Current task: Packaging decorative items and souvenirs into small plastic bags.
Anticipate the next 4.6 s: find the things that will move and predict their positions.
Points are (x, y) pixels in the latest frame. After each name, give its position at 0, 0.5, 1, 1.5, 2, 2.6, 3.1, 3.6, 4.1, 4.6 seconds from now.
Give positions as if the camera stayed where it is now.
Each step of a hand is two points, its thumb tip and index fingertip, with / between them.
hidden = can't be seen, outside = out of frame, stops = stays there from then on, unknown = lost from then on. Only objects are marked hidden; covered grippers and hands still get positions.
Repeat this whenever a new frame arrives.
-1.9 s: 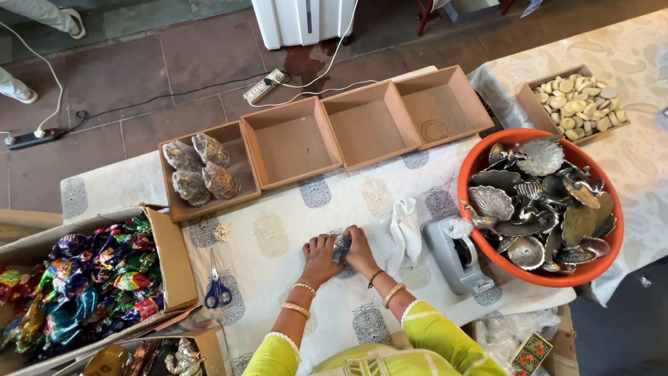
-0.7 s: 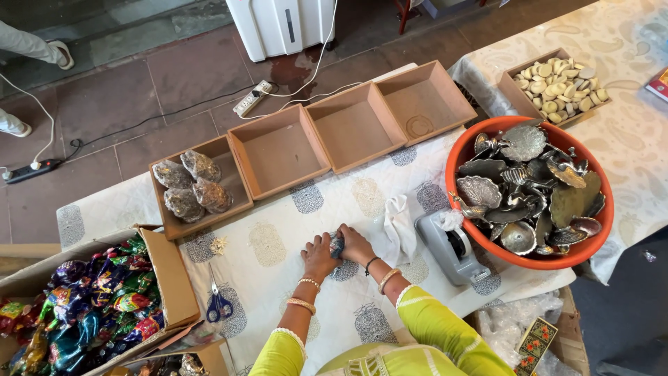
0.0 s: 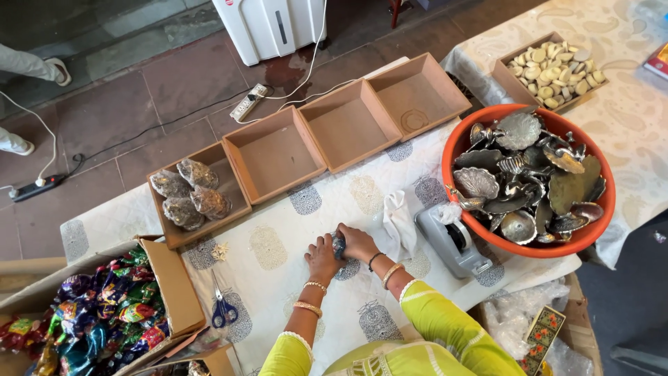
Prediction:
right hand: (341, 254)/(340, 236) (343, 254)/(339, 234) (342, 254)/(339, 235) (365, 254)/(367, 250) (475, 270)/(479, 266) (475, 261)/(476, 259) (483, 270)/(488, 267) (446, 286)/(442, 284) (341, 260)/(343, 257) (344, 258)/(342, 254)

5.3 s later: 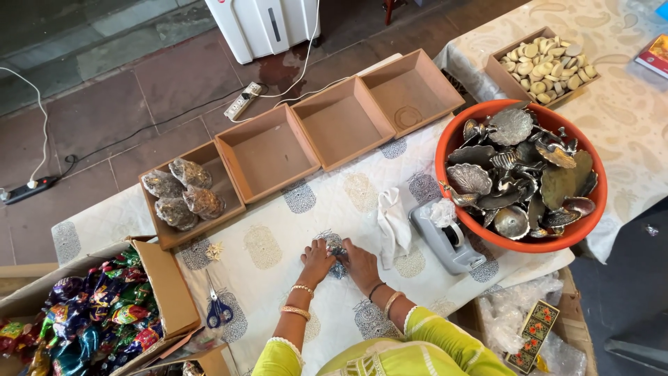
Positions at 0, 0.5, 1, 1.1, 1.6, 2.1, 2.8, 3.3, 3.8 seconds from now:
blue figurine wrapped in clear plastic: (336, 252) (338, 250) (340, 249) (339, 249) (336, 254) (343, 260) (303, 219) (244, 157) (236, 147)
left hand: (335, 262)/(326, 245) (335, 261)/(325, 246) (336, 262)/(326, 246) (336, 261)/(326, 246) (323, 255)/(329, 244) (338, 274)/(337, 241) (304, 231)/(298, 224) (253, 165)/(236, 166) (247, 155)/(231, 157)
right hand: (338, 256)/(344, 249) (337, 255)/(343, 239) (341, 263)/(339, 242) (340, 262)/(339, 242) (346, 252)/(341, 243) (351, 256)/(342, 251) (360, 236)/(361, 234) (363, 235)/(366, 233) (370, 245)/(373, 245)

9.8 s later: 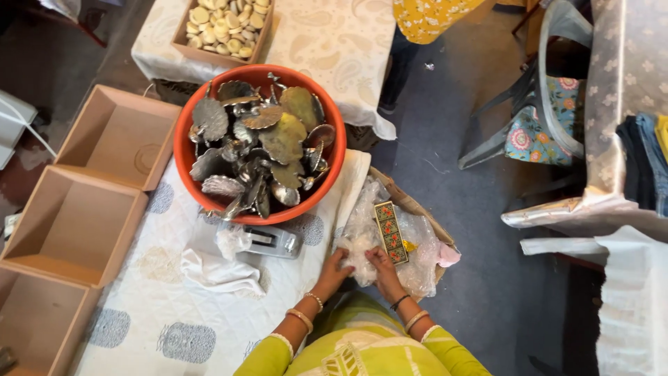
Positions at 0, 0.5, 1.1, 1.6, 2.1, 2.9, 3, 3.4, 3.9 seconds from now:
clear plastic bag: (359, 256) (351, 257) (349, 255) (342, 260) (352, 255) (329, 276) (322, 274) (329, 262) (313, 274)
left hand: (353, 269)/(349, 255) (336, 268)/(337, 253) (325, 253)/(328, 248) (305, 253)/(308, 249) (331, 265)/(332, 253) (300, 268)/(302, 267) (291, 269)/(294, 267) (296, 272)/(293, 268) (287, 282)/(281, 272)
right hand: (371, 252)/(373, 257) (370, 270)/(376, 250) (361, 261)/(363, 250) (370, 268)/(373, 252) (377, 251)/(372, 247) (348, 264)/(344, 261) (349, 271)/(344, 263) (369, 246)/(368, 239) (358, 258)/(359, 250)

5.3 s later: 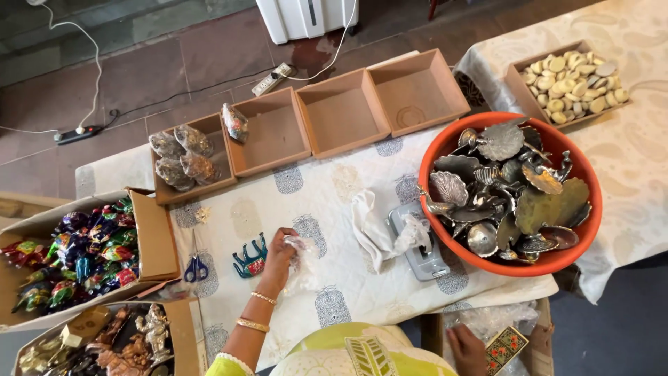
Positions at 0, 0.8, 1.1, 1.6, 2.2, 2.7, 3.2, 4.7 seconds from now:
clear plastic bag: (303, 263) (315, 255) (314, 245) (316, 245) (304, 243) (314, 255) stops
left hand: (296, 248)/(295, 234) (287, 241)/(290, 240) (286, 232)/(279, 234) (286, 241)/(289, 228) (292, 244)/(291, 226) (295, 272)/(299, 236) (305, 254)/(305, 245) (317, 271)/(319, 232)
right hand: (446, 329)/(448, 332) (336, 241)/(334, 235) (343, 225)/(342, 238) (351, 230)/(354, 218) (316, 259)/(313, 250) (333, 226)/(331, 227) (324, 231)/(329, 226) (314, 237)/(313, 228)

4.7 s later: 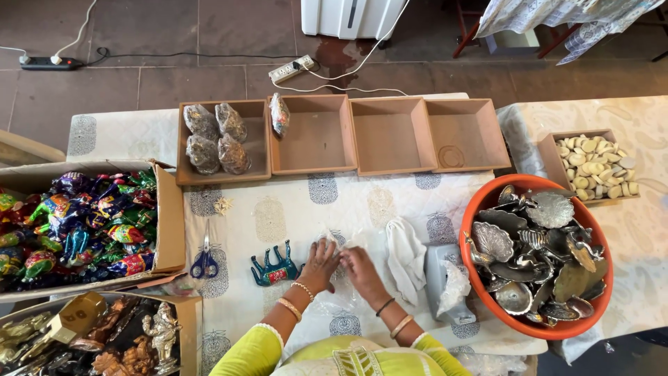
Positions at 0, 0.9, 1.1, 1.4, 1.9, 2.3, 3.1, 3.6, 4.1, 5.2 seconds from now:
teal painted camel figurine: (276, 269) (276, 269) (276, 269) (276, 269) (276, 269) (276, 269) (276, 269) (276, 269) (276, 269) (301, 251)
clear plastic bag: (340, 274) (343, 265) (331, 265) (334, 267) (338, 263) (336, 264) (335, 257) (334, 258) (336, 258) (327, 262)
left hand: (332, 293)/(341, 252) (333, 288)/(339, 255) (329, 288)/(334, 249) (326, 285)/(326, 242) (326, 269)/(335, 243) (350, 287)/(340, 248) (353, 285)/(341, 247) (353, 284)/(340, 247) (353, 282)/(341, 247) (294, 258)/(289, 245)
right hand: (343, 260)/(344, 251) (353, 231)/(353, 230) (337, 269)/(338, 249) (340, 283)/(346, 245) (353, 265)/(360, 249) (353, 258)/(352, 253) (363, 251)/(364, 246) (366, 276)/(370, 271) (371, 261)/(370, 256) (322, 280)/(332, 242)

